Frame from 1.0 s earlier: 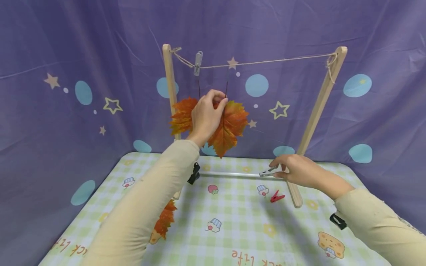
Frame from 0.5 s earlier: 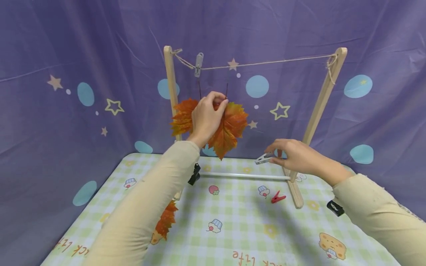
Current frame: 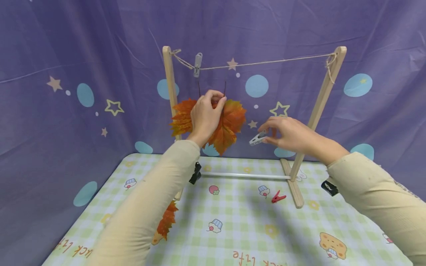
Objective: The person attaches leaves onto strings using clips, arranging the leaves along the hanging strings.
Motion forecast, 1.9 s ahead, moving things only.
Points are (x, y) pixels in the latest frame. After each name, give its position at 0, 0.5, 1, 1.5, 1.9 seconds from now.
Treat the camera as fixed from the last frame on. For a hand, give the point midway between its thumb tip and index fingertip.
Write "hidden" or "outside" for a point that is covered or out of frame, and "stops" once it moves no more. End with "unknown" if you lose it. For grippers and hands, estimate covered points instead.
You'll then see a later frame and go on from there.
grey clothespin: (258, 138) (248, 119) (243, 98) (237, 81) (234, 68)
right hand: (255, 137) (247, 116) (242, 96) (236, 77) (233, 64)

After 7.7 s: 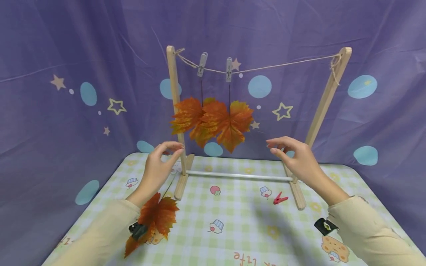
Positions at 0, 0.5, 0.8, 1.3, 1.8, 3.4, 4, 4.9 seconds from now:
left hand: (178, 148) (168, 159) (166, 164) (166, 174) (166, 180) (167, 186) (167, 185) (170, 181)
right hand: (264, 147) (272, 161) (276, 170) (278, 180) (279, 186) (277, 195) stops

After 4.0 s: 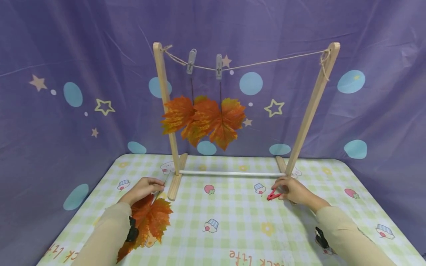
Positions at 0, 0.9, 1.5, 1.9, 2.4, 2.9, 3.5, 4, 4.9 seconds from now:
orange maple leaf: (150, 219) (149, 219) (154, 216) (171, 210) (193, 200) (210, 190) (223, 179) (232, 169) (247, 156)
left hand: (160, 187) (162, 182) (167, 176) (179, 170) (196, 161) (211, 152) (221, 141) (232, 132) (248, 119)

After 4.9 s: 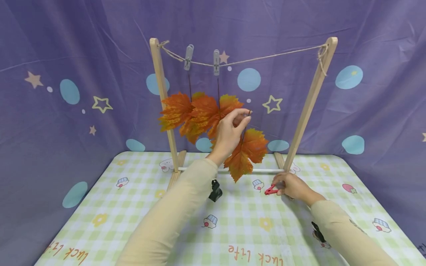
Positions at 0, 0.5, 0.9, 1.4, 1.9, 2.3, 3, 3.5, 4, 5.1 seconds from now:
orange maple leaf: (245, 151) (251, 143) (252, 132) (253, 123) (256, 120) stops
red clothespin: (271, 190) (271, 190) (271, 190) (273, 190) (278, 171) (279, 159) (282, 127) (283, 105) (281, 85) (282, 51)
left hand: (246, 115) (251, 104) (254, 92) (255, 86) (258, 84) (259, 84) (259, 79) stops
right hand: (269, 190) (269, 190) (269, 190) (271, 187) (276, 170) (277, 157) (281, 125) (283, 103) (281, 82) (284, 42)

